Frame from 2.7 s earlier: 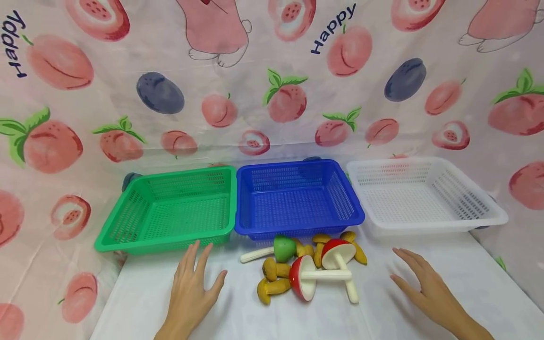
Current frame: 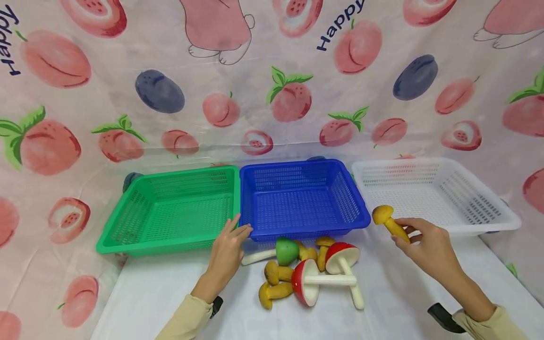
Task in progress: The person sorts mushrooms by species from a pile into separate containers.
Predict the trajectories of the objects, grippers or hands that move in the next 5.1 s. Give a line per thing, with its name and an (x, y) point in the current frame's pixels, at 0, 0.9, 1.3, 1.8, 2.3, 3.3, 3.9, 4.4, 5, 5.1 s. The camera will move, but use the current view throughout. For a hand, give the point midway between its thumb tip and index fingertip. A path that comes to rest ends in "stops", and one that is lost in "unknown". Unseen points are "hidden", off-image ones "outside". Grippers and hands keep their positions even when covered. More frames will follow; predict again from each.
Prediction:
yellow toy mushroom: (390, 223) (386, 200) (382, 210) stops
right hand: (395, 231) (390, 207) (385, 216) (385, 211) (377, 218) (345, 239) (331, 243) (325, 246) (322, 253) (321, 253)

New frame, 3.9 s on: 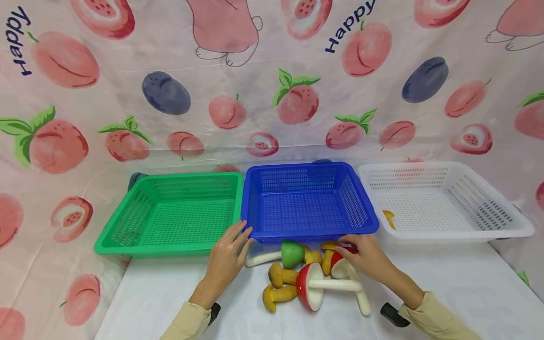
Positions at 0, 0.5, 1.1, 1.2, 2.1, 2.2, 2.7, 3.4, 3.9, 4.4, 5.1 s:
yellow toy mushroom: (328, 257) (328, 257) (326, 263) (326, 264) (328, 257) (331, 255) (349, 238) (384, 222) (394, 215) (406, 213) (409, 220)
right hand: (337, 246) (331, 250) (327, 257) (326, 257) (329, 248) (331, 246) (353, 231) (389, 214) (402, 209) (414, 208) (417, 214)

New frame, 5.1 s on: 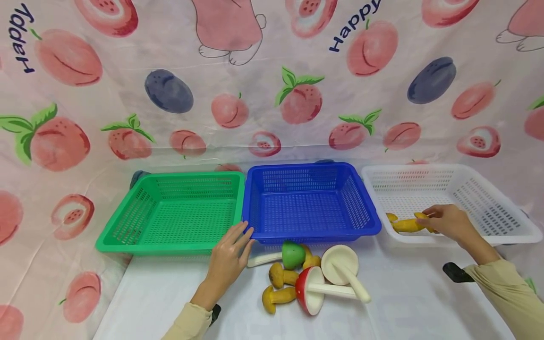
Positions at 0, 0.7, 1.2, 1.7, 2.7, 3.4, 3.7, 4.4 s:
right hand: (421, 217) (422, 225) (412, 218) (392, 217) (350, 237) (323, 259) (314, 267) (293, 280)

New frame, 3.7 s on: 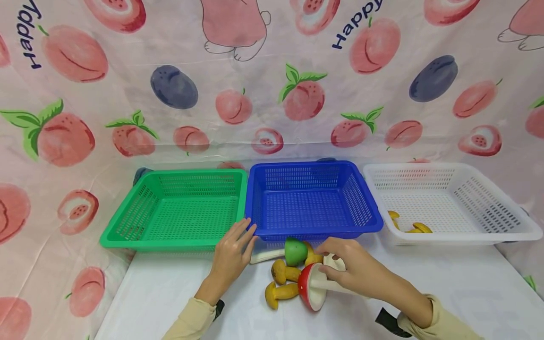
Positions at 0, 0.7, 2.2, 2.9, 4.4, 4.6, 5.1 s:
yellow toy mushroom: (280, 294) (280, 294) (273, 295) (268, 284) (322, 234) (330, 231) (350, 223)
right hand: (317, 262) (296, 276) (282, 291) (276, 285) (324, 238) (332, 235) (350, 225)

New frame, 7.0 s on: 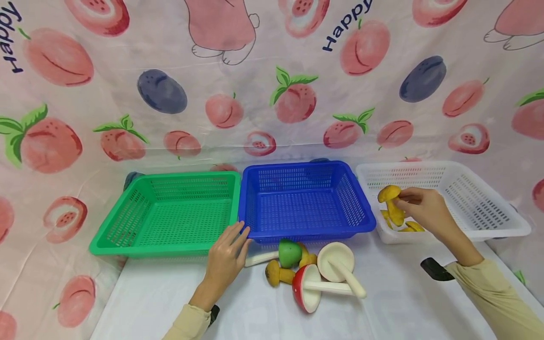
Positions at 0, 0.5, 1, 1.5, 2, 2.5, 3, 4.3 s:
yellow toy mushroom: (392, 204) (404, 213) (401, 217) (402, 220) (397, 205) stops
right hand: (396, 198) (408, 208) (406, 215) (412, 219) (402, 212) (374, 216) (345, 230) (303, 254)

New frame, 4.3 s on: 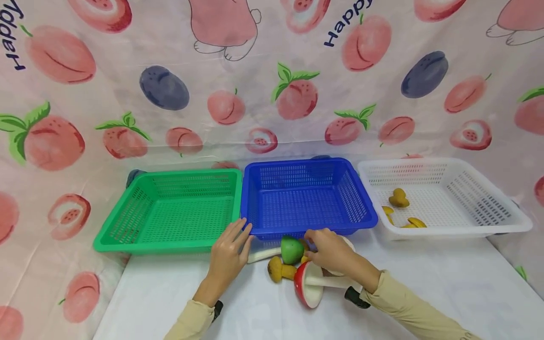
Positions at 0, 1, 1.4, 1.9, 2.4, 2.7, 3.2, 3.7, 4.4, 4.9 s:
yellow toy mushroom: (307, 254) hidden hidden (309, 251) (314, 245) (322, 244) (343, 233) (372, 219) (397, 206) (406, 205)
right hand: (306, 249) (307, 258) (304, 261) (311, 258) (316, 250) (324, 249) (348, 238) (377, 224) (401, 208) (407, 207)

